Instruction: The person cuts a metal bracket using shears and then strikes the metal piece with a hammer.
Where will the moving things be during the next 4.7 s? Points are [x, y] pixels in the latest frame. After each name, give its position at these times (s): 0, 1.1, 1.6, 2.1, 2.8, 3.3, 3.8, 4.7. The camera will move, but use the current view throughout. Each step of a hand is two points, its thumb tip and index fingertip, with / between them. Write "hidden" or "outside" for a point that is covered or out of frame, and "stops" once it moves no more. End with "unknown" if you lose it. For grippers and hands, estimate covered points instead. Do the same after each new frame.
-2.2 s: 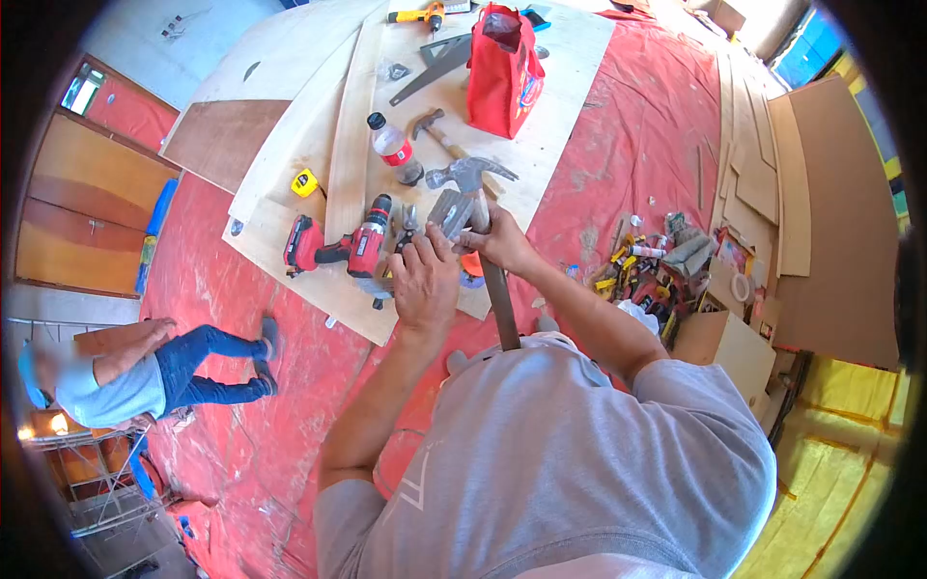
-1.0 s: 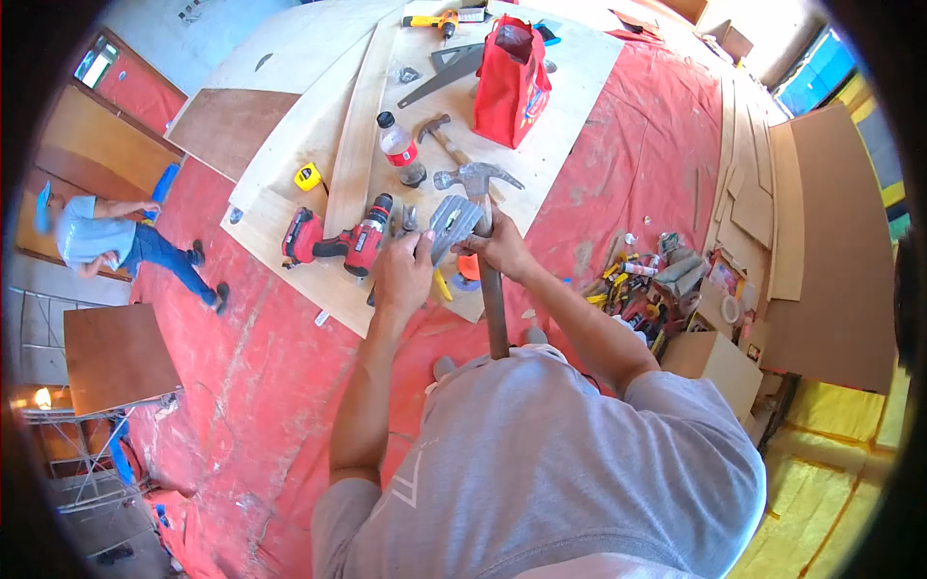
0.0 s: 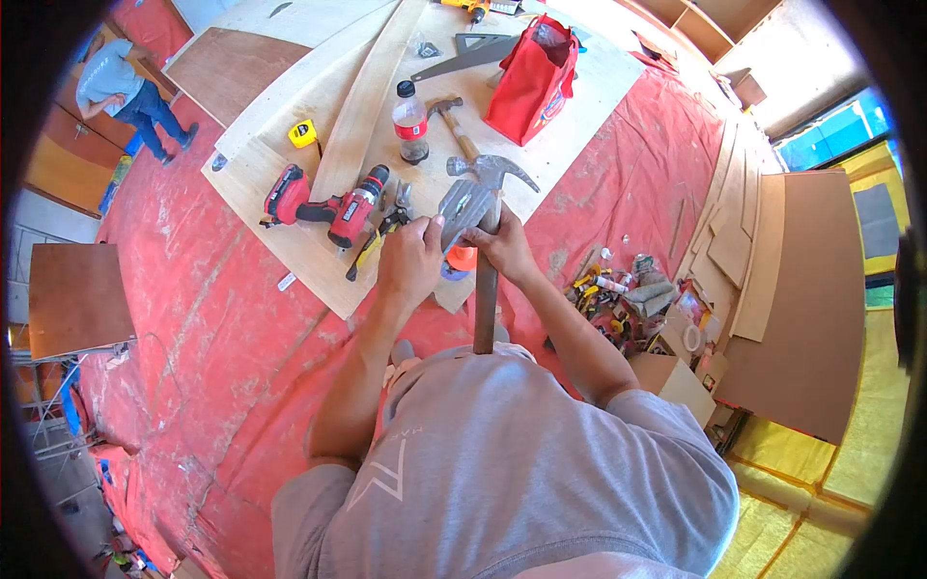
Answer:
large claw hammer with worn handle: [488, 239] [563, 238] [590, 312] [561, 268] [549, 222] [502, 200] [533, 190] [504, 305]
ribbed galvanized metal bracket: [458, 216] [442, 258] [479, 256] [477, 247] [470, 244] [429, 306] [440, 307] [446, 304]
chisel with orange hand guard: [463, 252] [541, 258] [565, 318] [529, 286] [517, 224] [479, 203] stops
left hand: [440, 217]/[432, 240] [449, 258]/[451, 265] [481, 267]/[477, 245] [506, 287]/[507, 258] [477, 252]/[473, 249] [424, 332]/[413, 314] [427, 328]/[421, 309] [428, 329]/[424, 309]
right hand: [464, 228]/[469, 206] [538, 233]/[550, 231] [572, 295]/[583, 292] [538, 252]/[549, 248] [525, 214]/[533, 208] [478, 192]/[488, 181] [512, 183]/[523, 174] [489, 310]/[492, 290]

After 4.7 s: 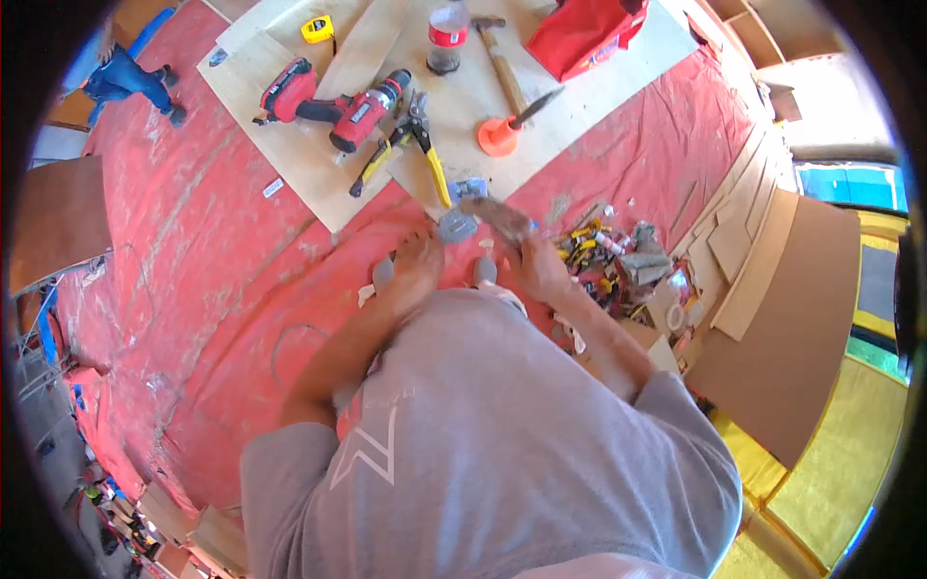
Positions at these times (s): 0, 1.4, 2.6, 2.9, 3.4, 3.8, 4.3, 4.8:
large claw hammer with worn handle: [519, 243] [503, 242] [580, 220] [610, 229] [625, 224] [666, 139] [672, 116] [667, 102]
ribbed galvanized metal bracket: [450, 230] [453, 229] [427, 136] [514, 109] [555, 94] stops
left hand: [426, 255]/[425, 232] [435, 251]/[430, 244] [444, 143]/[435, 136] [499, 116]/[492, 79] [557, 115]/[535, 80] [558, 118]/[538, 99] stops
right hand: [502, 246]/[508, 225] [499, 249]/[507, 232] [559, 214]/[561, 211] [592, 214]/[595, 212] [616, 207]/[614, 202] [660, 135]/[657, 131] [655, 114]/[657, 108] [655, 95]/[655, 87]

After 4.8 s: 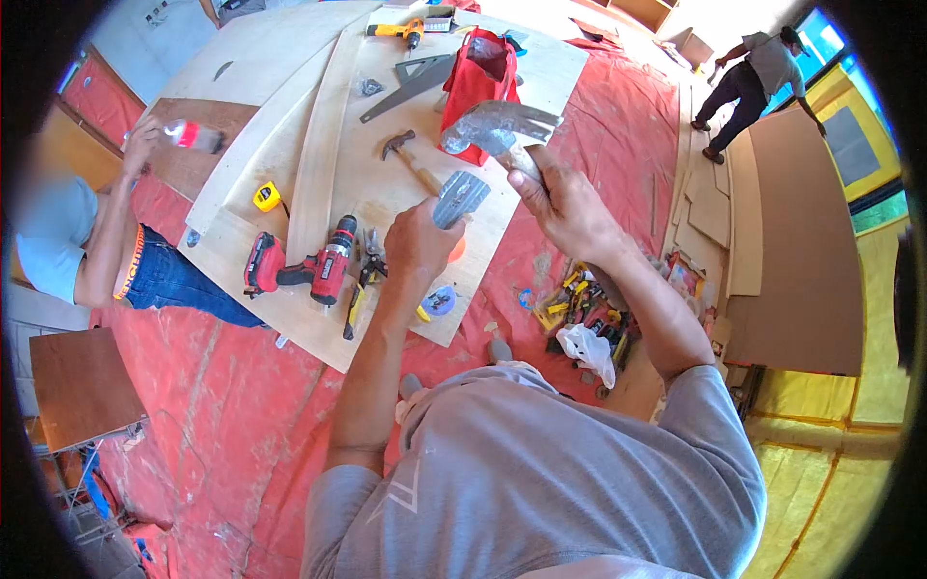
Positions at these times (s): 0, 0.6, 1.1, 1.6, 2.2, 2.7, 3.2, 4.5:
large claw hammer with worn handle: [530, 174] [497, 187] [526, 201] [517, 203] [515, 198] [502, 204] stops
right hand: [513, 178]/[517, 163] [499, 204]/[513, 193] [517, 210]/[525, 198] [515, 215]/[521, 206] [514, 211]/[520, 204] [504, 217]/[515, 212] stops

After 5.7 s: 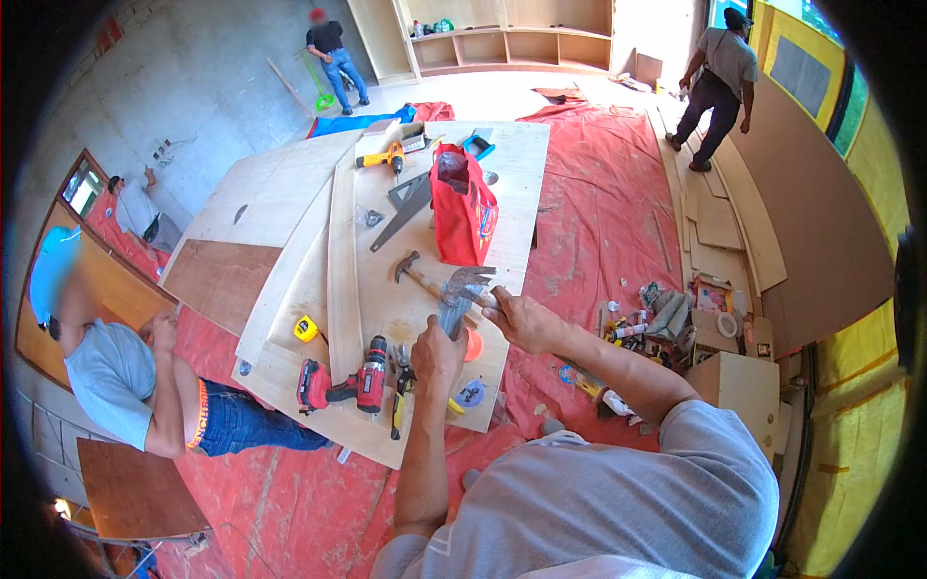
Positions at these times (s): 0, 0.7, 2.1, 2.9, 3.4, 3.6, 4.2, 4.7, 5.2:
large claw hammer with worn handle: [488, 301] [522, 227] [491, 308] [490, 310] [513, 308] [517, 310] [509, 324] [521, 335] [528, 337]
ribbed galvanized metal bracket: [452, 314] [446, 310] [445, 315] [443, 315] [435, 309] [433, 307] [442, 304] [446, 305] [452, 307]
right hand: [487, 311]/[499, 305] [519, 266]/[495, 234] [499, 323]/[507, 316] [497, 322]/[501, 312] [515, 317]/[518, 308] [519, 319]/[521, 311] [491, 327]/[494, 313] [508, 340]/[512, 332] [516, 343]/[521, 339]

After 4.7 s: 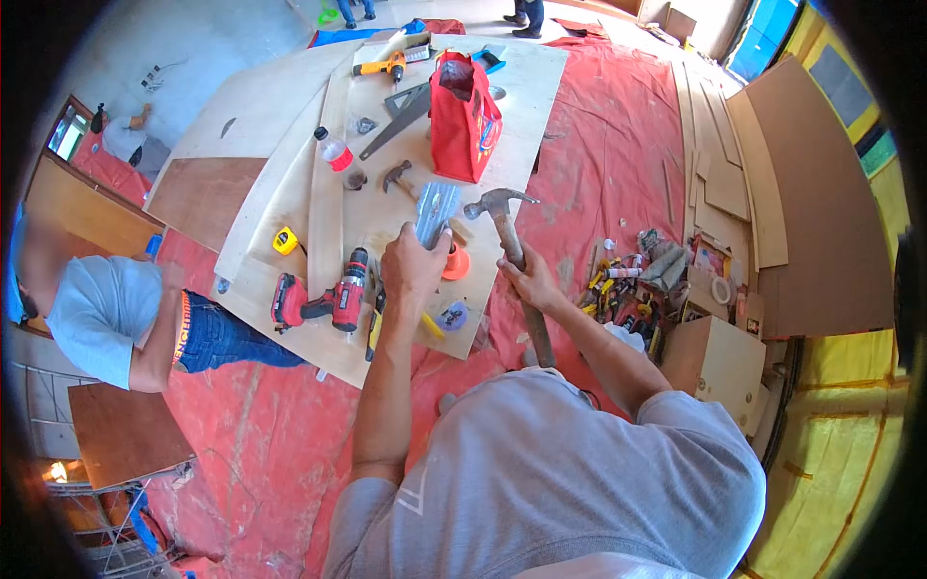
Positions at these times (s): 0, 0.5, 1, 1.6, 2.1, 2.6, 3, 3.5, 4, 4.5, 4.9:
large claw hammer with worn handle: [514, 258] [522, 261] [518, 234] [516, 240] [507, 215] [475, 216] [488, 202] [496, 207] [498, 222] stops
right hand: [499, 262]/[504, 254] [507, 266]/[513, 263] [506, 247]/[514, 232] [502, 249]/[506, 247] [500, 227]/[501, 204] [483, 234]/[480, 207] [498, 228]/[498, 204] [499, 228]/[503, 198] [506, 238]/[510, 209] stops

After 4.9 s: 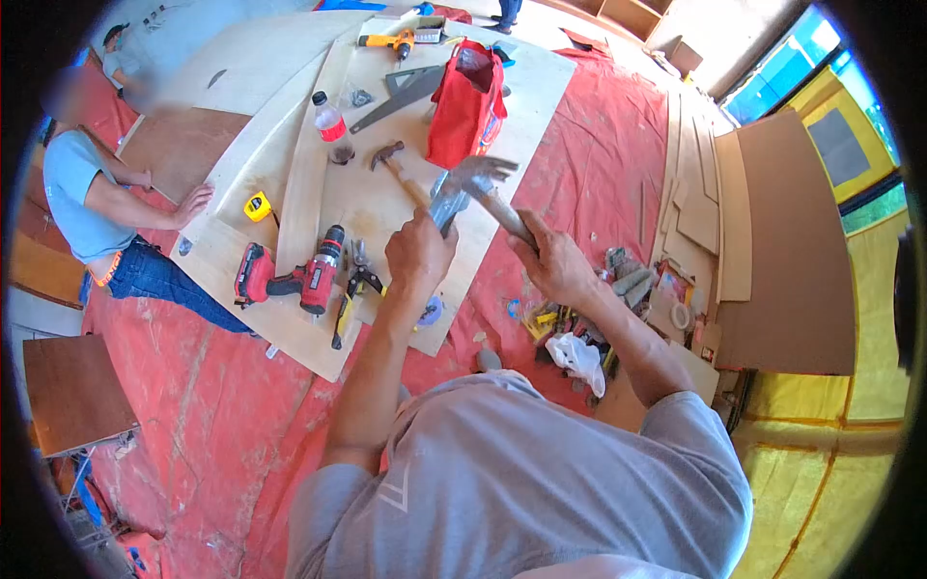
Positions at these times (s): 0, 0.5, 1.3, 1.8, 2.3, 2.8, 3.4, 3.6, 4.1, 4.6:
large claw hammer with worn handle: [510, 220] [487, 225] [439, 232] [439, 248] [438, 273] [440, 276] [501, 230] [482, 241] [480, 246] [490, 266]
ribbed galvanized metal bracket: [445, 206] [438, 221] [355, 285] [410, 254] [413, 262] [410, 263] [406, 262] [411, 259] [431, 264] [425, 263]
left hand: [455, 225]/[424, 225] [452, 241]/[446, 246] [326, 268]/[402, 261] [424, 277]/[405, 265] [427, 285]/[398, 267] [424, 283]/[392, 267] [418, 282]/[391, 275] [423, 280]/[397, 272] [439, 281]/[412, 270] [436, 280]/[410, 273]
right hand: [513, 242]/[520, 218] [464, 234]/[475, 212] [427, 246]/[433, 222] [420, 266]/[426, 242] [416, 285]/[428, 265] [414, 284]/[431, 269] [486, 248]/[498, 238] [484, 264]/[492, 243] [486, 267]/[498, 249] [503, 290]/[511, 265]

